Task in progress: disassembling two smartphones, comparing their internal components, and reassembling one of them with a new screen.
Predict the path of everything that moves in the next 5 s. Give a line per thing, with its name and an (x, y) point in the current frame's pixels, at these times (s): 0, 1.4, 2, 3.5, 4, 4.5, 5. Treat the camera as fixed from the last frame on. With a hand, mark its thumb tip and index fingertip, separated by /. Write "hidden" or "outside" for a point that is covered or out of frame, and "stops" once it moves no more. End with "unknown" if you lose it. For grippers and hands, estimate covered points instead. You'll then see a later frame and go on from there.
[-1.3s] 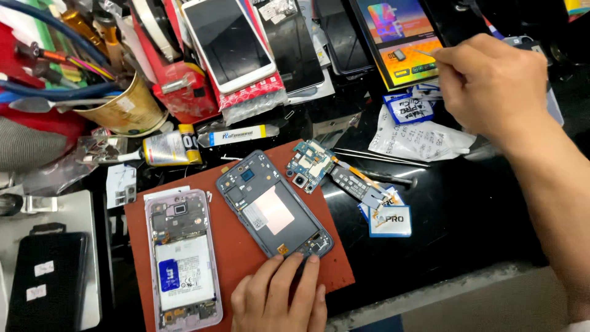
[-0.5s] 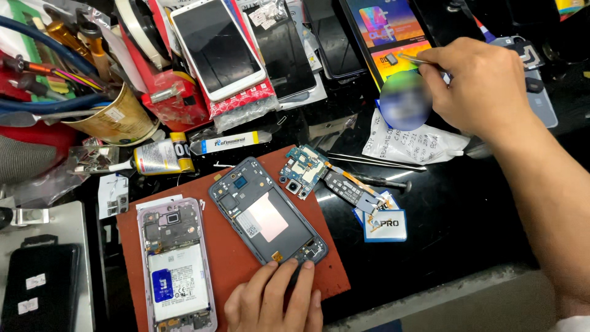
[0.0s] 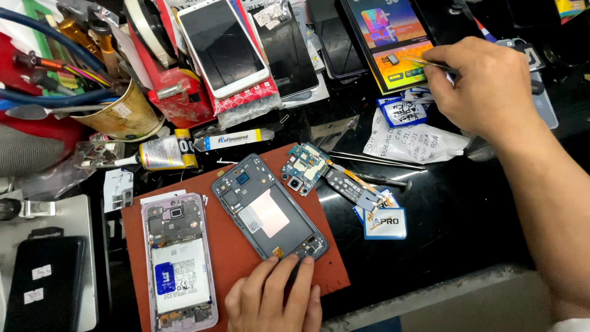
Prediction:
metal tweezers: (435, 65) (424, 85) (428, 77) (486, 48) (502, 40) (492, 38) (489, 37)
colorful OLED screen box: (390, 39) (390, 39) (390, 39) (401, 26) (403, 21) (401, 16) (399, 18)
left hand: (314, 287)/(310, 258) (314, 287)/(309, 258) (314, 287)/(309, 257) (392, 87)/(377, 77) (398, 70)/(383, 65) (400, 59)/(383, 50) (387, 58)/(383, 52)
right hand: (430, 66)/(429, 54) (403, 95)/(407, 55) (407, 92)/(408, 54) (448, 69)/(441, 42) (457, 61)/(457, 31) (441, 63)/(465, 12) (440, 61)/(460, 20)

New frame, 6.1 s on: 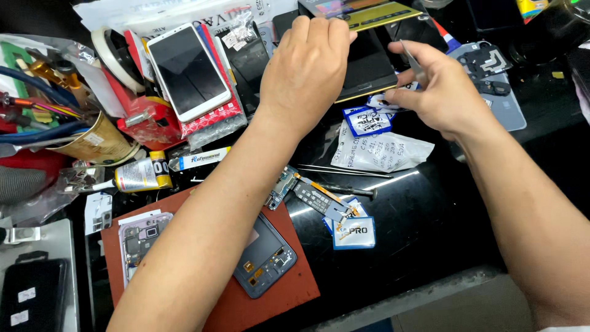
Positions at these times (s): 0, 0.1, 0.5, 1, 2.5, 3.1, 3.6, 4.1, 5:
metal tweezers: (414, 65) (407, 70) (398, 80) (401, 82) (378, 48) (381, 48) (425, 100) (418, 68) (434, 78)
colorful OLED screen box: (367, 44) (366, 45) (366, 46) (366, 44) (357, 54) (359, 54) (347, 42) (354, 46) (374, 69)
left hand: (353, 31)/(332, 48) (354, 28)/(333, 46) (356, 30)/(333, 49) (356, 33)/(335, 49) (354, 2)/(345, 11) (357, 14)/(337, 11) (354, 80)/(338, 91) (354, 105)/(355, 109) (277, 39)/(283, 26)
right hand: (387, 97)/(392, 46) (386, 102)/(384, 49) (385, 96)/(374, 63) (388, 96)/(385, 70) (355, 63)/(365, 60) (365, 68)/(366, 60) (414, 88)/(405, 86) (401, 67)/(408, 53) (416, 80)/(419, 67)

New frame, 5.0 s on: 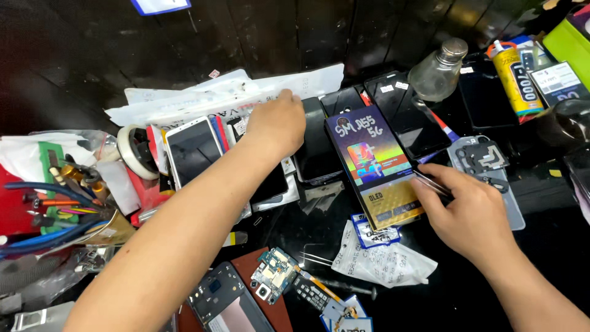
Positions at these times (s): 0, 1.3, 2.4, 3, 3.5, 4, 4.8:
metal tweezers: (433, 184) (438, 186) (442, 188) (455, 181) (453, 180) (373, 226) (227, 310)
dark gray phone frame: (230, 309) (230, 309) (230, 309) (230, 309) (230, 309) (230, 309) (233, 324)
left hand: (286, 127)/(292, 113) (311, 96)/(321, 94) (320, 110)/(327, 108) (318, 181)/(322, 184) (299, 187)/(301, 191) outside/(112, 310) (167, 330)/(176, 291)
right hand: (416, 185)/(420, 168) (420, 186)/(425, 164) (426, 189)/(430, 165) (435, 182)/(442, 162) (434, 182)/(442, 162) (426, 170)/(414, 142) (233, 315)/(220, 302)

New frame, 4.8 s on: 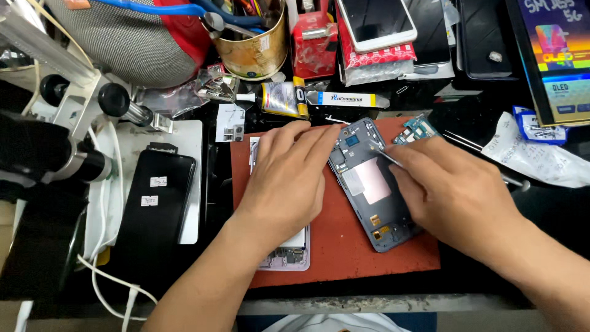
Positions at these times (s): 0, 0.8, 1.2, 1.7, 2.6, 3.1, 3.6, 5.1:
left hand: (312, 168)/(337, 127) (319, 172)/(332, 135) (320, 174)/(330, 136) (329, 174)/(333, 144) (328, 174)/(331, 153) stops
right hand: (395, 165)/(385, 149) (366, 190)/(354, 175) (364, 193)/(353, 177) (365, 190)/(352, 179) (370, 191)/(354, 179) stops

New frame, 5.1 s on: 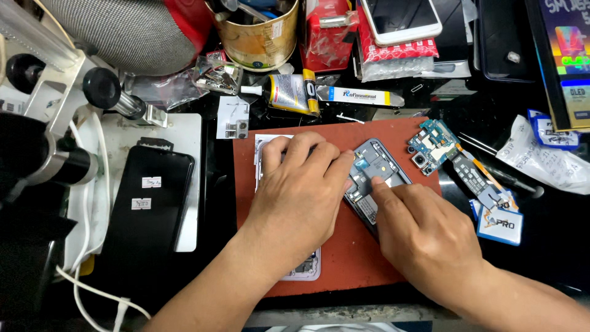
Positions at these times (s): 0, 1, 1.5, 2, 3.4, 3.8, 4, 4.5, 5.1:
metal tweezers: hidden (502, 180) (536, 179) (408, 226) (375, 215) stops
dark gray phone frame: (377, 188) (401, 210) (404, 213) (414, 205) stops
left hand: (345, 175)/(350, 158) (379, 248)/(394, 149) (357, 242)/(375, 159) (362, 252)/(368, 166) stops
right hand: (388, 196)/(371, 181) (510, 197)/(500, 182) (543, 194)/(544, 181) (423, 235)/(421, 219) (385, 228)/(386, 218) (385, 226)/(386, 218) (387, 223)/(388, 217) (386, 226)/(387, 220) (386, 228)/(387, 224)

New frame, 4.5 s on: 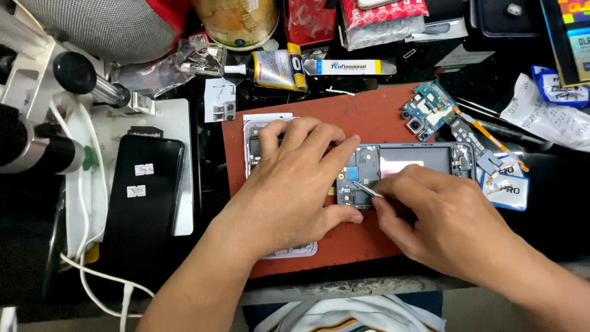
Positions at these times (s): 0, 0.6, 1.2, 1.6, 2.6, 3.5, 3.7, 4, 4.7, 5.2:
metal tweezers: (368, 190) (367, 188) (366, 186) (365, 187) (369, 183) (374, 169) (382, 168) (478, 143) outside outside
colorful OLED screen box: (570, 37) (570, 37) (570, 37) (570, 37) (570, 37) (570, 37) (570, 37) (570, 37) outside outside
dark gray phone frame: (405, 174) (405, 174) (406, 174) (404, 175) (403, 174) (404, 175) (407, 175) (423, 174) (514, 178) (514, 178)
small blue protective film: (352, 173) (352, 173) (352, 173) (352, 173) (352, 173) (361, 164) (369, 160) hidden hidden hidden
left hand: (358, 225)/(354, 144) (358, 225)/(355, 142) (357, 225)/(356, 144) (357, 225)/(356, 144) (356, 225)/(355, 144) (356, 225)/(355, 140) (356, 225)/(355, 142) (367, 224)/(370, 138) outside outside
right hand: (378, 200)/(379, 194) (378, 202)/(379, 197) (378, 197)/(380, 195) (376, 199)/(380, 196) (376, 193)/(378, 193) (390, 182)/(395, 183) (395, 179)/(399, 177) (489, 152)/(484, 149) outside outside

